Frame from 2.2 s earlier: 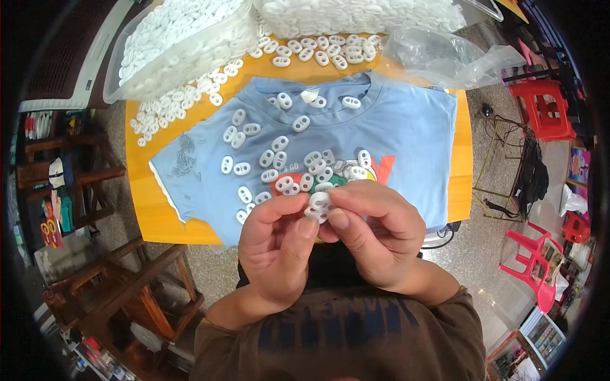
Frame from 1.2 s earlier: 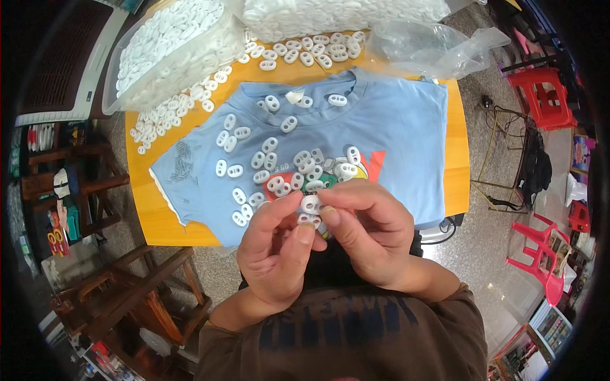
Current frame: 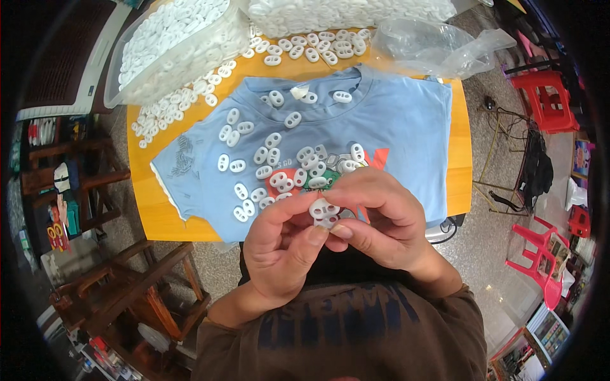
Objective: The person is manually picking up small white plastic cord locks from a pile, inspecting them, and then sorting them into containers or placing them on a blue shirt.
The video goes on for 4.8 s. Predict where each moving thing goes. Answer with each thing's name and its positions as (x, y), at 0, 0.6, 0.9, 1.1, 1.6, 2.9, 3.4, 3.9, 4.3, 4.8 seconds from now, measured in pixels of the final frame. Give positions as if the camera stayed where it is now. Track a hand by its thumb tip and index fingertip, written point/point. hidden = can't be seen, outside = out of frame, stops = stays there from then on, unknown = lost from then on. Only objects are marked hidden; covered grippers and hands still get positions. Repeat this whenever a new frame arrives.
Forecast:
white oval cord lock shell: (323, 208) (324, 209) (324, 208) (327, 210) (325, 218) (351, 310) (348, 357) (345, 376) outside (326, 371)
left hand: (317, 234)/(309, 192) (323, 233)/(308, 196) (322, 229)/(309, 189) (326, 233)/(317, 192) (324, 240)/(318, 198) (343, 315)/(340, 298) (341, 359)/(334, 350) outside/(339, 373) outside/(329, 377) (329, 370)/(321, 371)
right hand: (336, 231)/(329, 196) (341, 220)/(338, 205) (339, 217)/(340, 203) (345, 217)/(340, 202) (344, 228)/(333, 208) (354, 324)/(352, 308) (353, 366)/(347, 358) (346, 375)/(345, 375) outside (333, 373)/(328, 377)

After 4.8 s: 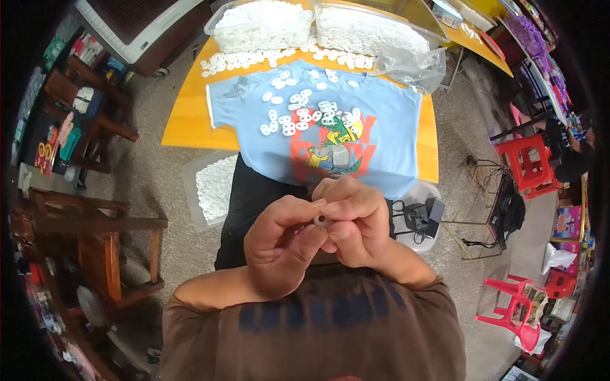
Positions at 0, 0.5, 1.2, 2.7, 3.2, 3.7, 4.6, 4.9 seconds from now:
white oval cord lock shell: (321, 220) (336, 189) (321, 133) (267, 107) (215, 66) (217, 29) hidden hidden
white oval cord lock shell: (356, 112) (356, 112) (356, 112) (356, 112) (356, 112) (360, 122) (376, 121) (376, 118)
left hand: (320, 237)/(319, 209) (327, 209)/(328, 175) (318, 146)/(316, 122) (263, 116)/(261, 100) (214, 67)/(214, 62) (214, 30)/(215, 25) (150, 181)/(143, 179) (227, 124)/(228, 112)
right hand: (325, 235)/(326, 211) (338, 205)/(340, 172) (320, 148)/(324, 121) (348, 132)/(353, 117) (366, 125)/(365, 109) (365, 134)/(367, 120) (381, 131)/(381, 124) (375, 128)/(377, 118)

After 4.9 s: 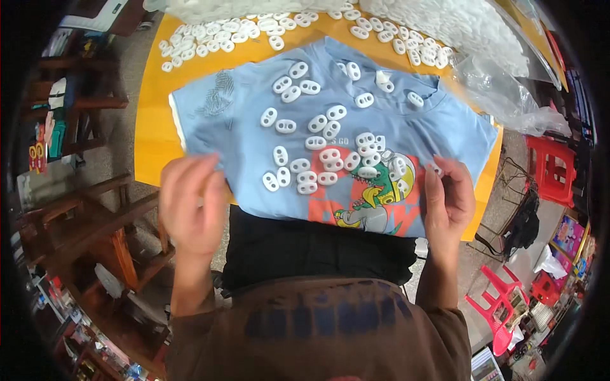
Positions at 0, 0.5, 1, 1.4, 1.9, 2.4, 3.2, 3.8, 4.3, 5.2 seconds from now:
white oval cord lock shell: (436, 169) (422, 166) (366, 215) (342, 189) (380, 191) (415, 171) (420, 178) stops
white oval cord lock piece: (269, 117) (266, 118) (343, 197) hidden hidden hidden hidden hidden hidden hidden
white cord lock plunger: (380, 144) (380, 144) (380, 144) (380, 144) (380, 144) (380, 144) (380, 144) (380, 144) (380, 144) (383, 169)
left hand: (207, 174)/(205, 158) (262, 134)/(262, 113) (313, 216)/(326, 199) (281, 188)/(288, 170) (227, 99)/(222, 100) (226, 111)/(225, 106) (325, 206)/(345, 194) (305, 172)/(314, 135) (320, 184)/(351, 156) (378, 156)/(387, 147)
right hand: (428, 174)/(435, 162) (423, 177)/(426, 161) (356, 228)/(360, 193) (356, 194)/(348, 178) (390, 198)/(394, 180) (416, 181)/(423, 164) (356, 204)/(348, 196) (431, 188)/(435, 188) (438, 187)/(441, 183) (443, 190)/(442, 187)

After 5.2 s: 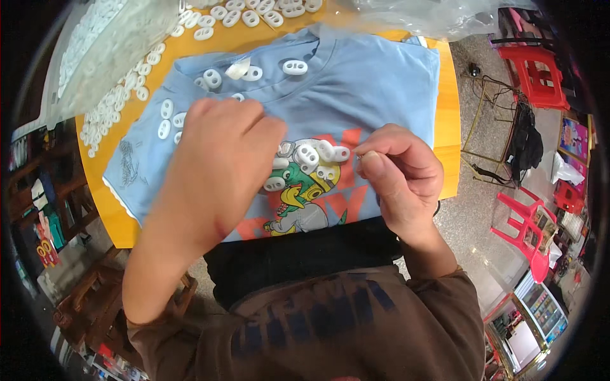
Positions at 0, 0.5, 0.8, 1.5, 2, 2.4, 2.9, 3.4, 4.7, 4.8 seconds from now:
white cord lock plunger: (267, 169) (265, 195) (270, 215) (266, 207) (271, 209) (275, 210) (273, 214) (270, 207) (202, 216) (202, 217)
left hand: (265, 153)/(271, 138) (255, 203)/(253, 181) (260, 224)/(258, 199) (257, 217)/(251, 193) (267, 219)/(256, 197) (271, 217)/(260, 205) (265, 222)/(263, 208) (264, 225)/(254, 194) (198, 225)/(190, 199) (198, 225)/(190, 199)
right hand: (366, 159)/(362, 157) (344, 186)/(344, 183) (301, 219)/(292, 209) (289, 216)/(279, 210) (289, 214)/(281, 206) (286, 214)/(284, 208) (290, 218)/(276, 200) (289, 222)/(281, 207) (343, 157)/(334, 137) (342, 157)/(334, 137)

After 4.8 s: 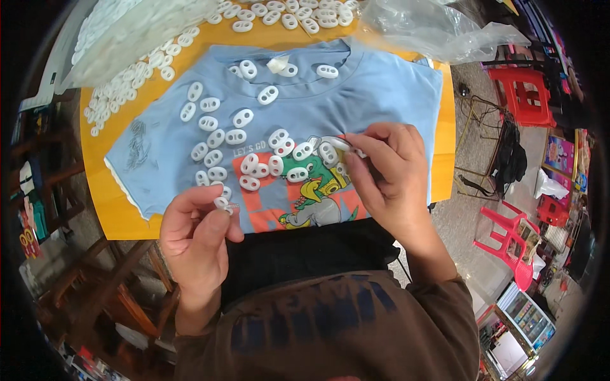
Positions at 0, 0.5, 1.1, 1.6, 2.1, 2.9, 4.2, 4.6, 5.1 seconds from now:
white oval cord lock shell: (358, 150) (325, 175) (290, 192) (286, 193) (284, 195) (292, 199) (293, 206) (287, 214) (279, 215)
white cord lock plunger: (222, 204) (246, 206) (273, 213) (277, 206) (283, 203) (290, 211) (296, 216) hidden hidden
left hand: (218, 212)/(212, 185) (241, 215)/(234, 189) (271, 221)/(261, 197) (274, 214)/(266, 193) (277, 217)/(268, 179) (281, 224)/(278, 185) (293, 231)/(274, 197) (292, 234)/(272, 208) (286, 231)/(264, 209)
right hand: (358, 157)/(356, 138) (337, 181)/(328, 172) (312, 184)/(294, 169) (310, 200)/(298, 176) (303, 210)/(295, 180) (303, 226)/(285, 185) (307, 228)/(280, 190) (305, 229)/(281, 197) (301, 222)/(275, 197)

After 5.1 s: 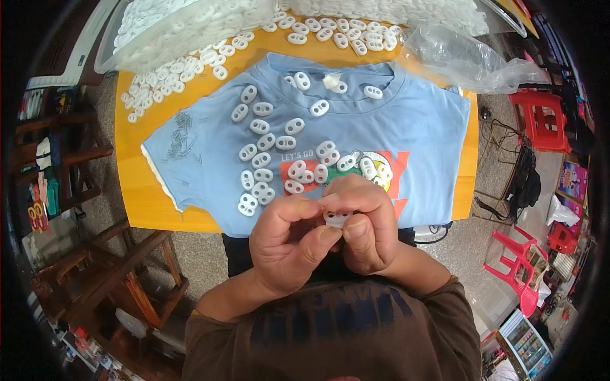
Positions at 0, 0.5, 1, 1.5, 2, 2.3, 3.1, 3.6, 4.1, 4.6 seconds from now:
white oval cord lock shell: (336, 217) (318, 233) (271, 239) (204, 231) hidden hidden hidden hidden hidden hidden
white oval cord lock shell: (319, 108) (319, 108) (319, 108) (319, 108) (319, 108) (319, 108) (319, 108) (319, 101) (328, 131) (328, 131)
left hand: (331, 234)/(314, 212) (314, 243)/(303, 221) (269, 247)/(259, 232) (202, 237)/(199, 231) (182, 224)/(182, 224) (174, 228)/(176, 224) (332, 210)/(347, 177) (304, 147)/(321, 120) (241, 135)/(246, 115) (249, 126)/(252, 107)
right hand: (349, 226)/(328, 202) (335, 246)/(310, 214) outside outside (427, 323)/(397, 291) (410, 214)/(415, 205) (391, 190)/(400, 160) (386, 190)/(393, 157) (386, 191)/(394, 153) (379, 192)/(393, 145)

